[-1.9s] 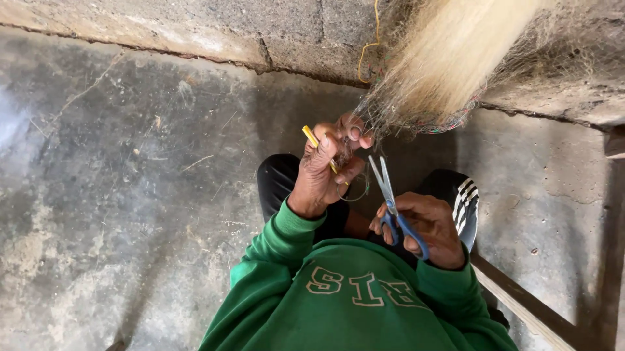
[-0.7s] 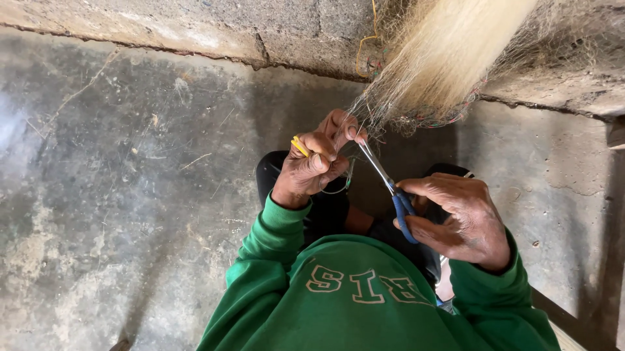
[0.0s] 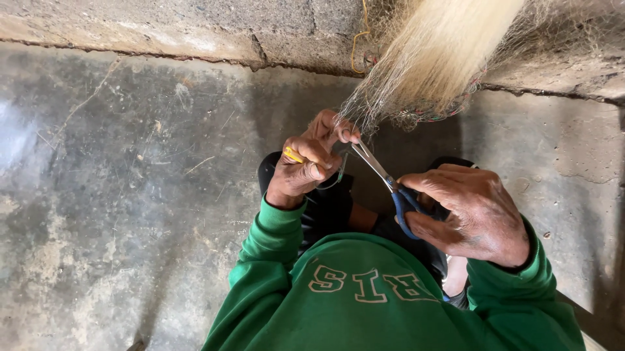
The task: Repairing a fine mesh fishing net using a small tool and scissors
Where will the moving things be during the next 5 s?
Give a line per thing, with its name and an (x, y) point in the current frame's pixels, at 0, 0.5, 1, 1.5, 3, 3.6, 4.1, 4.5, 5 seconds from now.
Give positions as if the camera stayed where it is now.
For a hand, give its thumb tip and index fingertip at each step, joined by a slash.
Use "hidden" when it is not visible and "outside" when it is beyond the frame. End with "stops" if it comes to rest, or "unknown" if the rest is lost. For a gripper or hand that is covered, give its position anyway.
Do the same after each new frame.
blue-handled scissors: (392, 185) (389, 188) (389, 187) (392, 179) (391, 179) (392, 181) (431, 184) (478, 88) (505, 106)
yellow netting needle: (296, 157) (298, 156) (296, 156) (298, 157) (306, 150) (306, 148) (304, 149) (306, 161) (311, 158)
left hand: (323, 172)/(327, 173) (324, 173)/(326, 172) (323, 173)/(323, 172) (322, 174)/(324, 170) (311, 157)/(318, 157) (306, 156)/(315, 157) (304, 151)/(315, 154) (315, 162)/(326, 166) (310, 139)/(324, 150)
right hand: (407, 210)/(401, 183) (405, 212)/(398, 184) (399, 218)/(394, 188) (399, 205)/(398, 179) (400, 199)/(399, 178) (397, 205)/(391, 179) (429, 217)/(410, 180) (481, 134)/(452, 97) (502, 154)/(471, 114)

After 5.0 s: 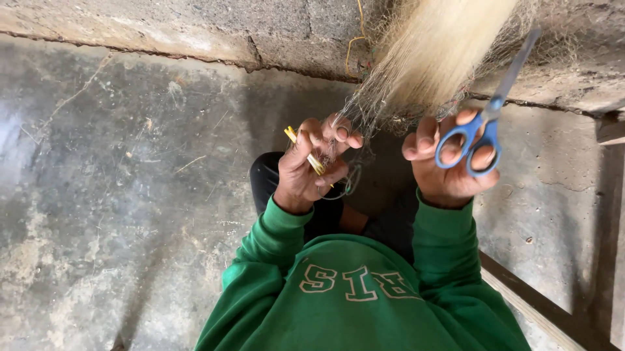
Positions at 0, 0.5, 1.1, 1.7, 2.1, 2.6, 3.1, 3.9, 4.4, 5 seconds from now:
blue-handled scissors: (493, 107) (450, 134) (549, 158) (557, 167) (515, 176) (517, 179) (517, 177) (546, 178) stops
yellow netting needle: (308, 153) (329, 160) (346, 168) (360, 150) (350, 131) (328, 151) (345, 161) (343, 156) (332, 161) (317, 161)
fine mesh fishing net: (422, 72) (426, 76) (431, 102) (417, 94) (408, 96) (388, 111) (395, 110) (408, 107) (406, 110) (407, 116)
left hand: (307, 135)/(320, 145) (321, 131)/(332, 141) (341, 148)/(358, 155) (362, 127)/(381, 128) (386, 132)/(380, 129) (370, 159)/(357, 157) (388, 166)/(373, 162) (387, 159)/(373, 157) (349, 146)/(363, 134) (332, 148)/(345, 130)
right hand: (490, 153)/(462, 114) (452, 169)/(435, 136) (537, 195)/(526, 161) (538, 204)/(525, 167) (500, 219)/(490, 175) (499, 215)/(486, 180) (506, 209)/(491, 176) (535, 211)/(519, 178) (534, 210)/(523, 175) (538, 209)/(526, 177)

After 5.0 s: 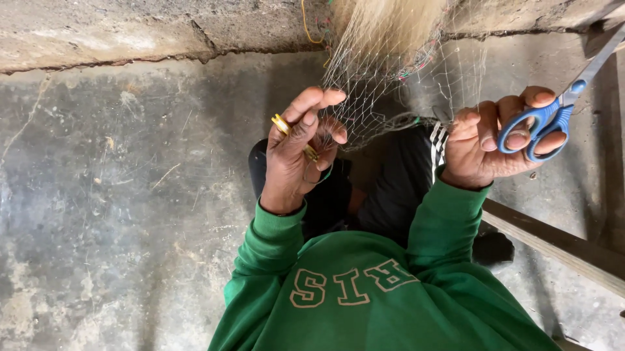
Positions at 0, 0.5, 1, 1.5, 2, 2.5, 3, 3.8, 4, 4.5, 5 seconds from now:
blue-handled scissors: (570, 95) (570, 97) (573, 108) (557, 102) (531, 107) (508, 111) (512, 103) (582, 121) (588, 123) (581, 135) (574, 137)
yellow netting needle: (295, 137) (291, 135) (292, 133) (273, 139) (290, 135) (327, 133) (338, 142) (372, 171) stops
fine mesh fishing net: (389, 59) (388, 56) (391, 58) (389, 58) (397, 53) (400, 48) (396, 50) (403, 61) (398, 64) (394, 72) (403, 62)
left hand: (309, 117)/(318, 92) (309, 116)/(320, 93) (301, 114)/(315, 90) (278, 117)/(294, 96) (296, 112)/(309, 100) (342, 127)/(344, 126) (390, 154)/(387, 143) (395, 119)/(408, 120) (380, 124)/(381, 119) (370, 122)/(369, 109) (367, 135)/(373, 126)
right hand: (561, 136)/(542, 101) (560, 139)/(543, 103) (563, 153)/(544, 115) (546, 145)/(526, 110) (526, 151)/(504, 113) (504, 160)/(480, 119) (517, 154)/(487, 113) (571, 168)/(543, 129) (574, 173)/(548, 131) (572, 182)/(539, 147) (551, 182)/(533, 144)

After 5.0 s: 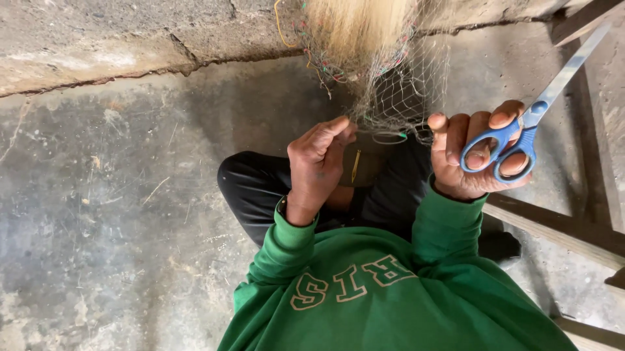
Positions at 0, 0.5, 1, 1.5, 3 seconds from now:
blue-handled scissors: (532, 116) (506, 118) (520, 104) (543, 92) (499, 105)
left hand: (346, 131)/(350, 122) (351, 118)/(353, 110) (377, 137)/(377, 132) (357, 125)/(366, 123) (392, 151)/(372, 121)
right hand: (517, 160)/(497, 126) (501, 167)/(478, 129) (508, 146)/(487, 111) (532, 134)/(510, 102) (498, 146)/(474, 119)

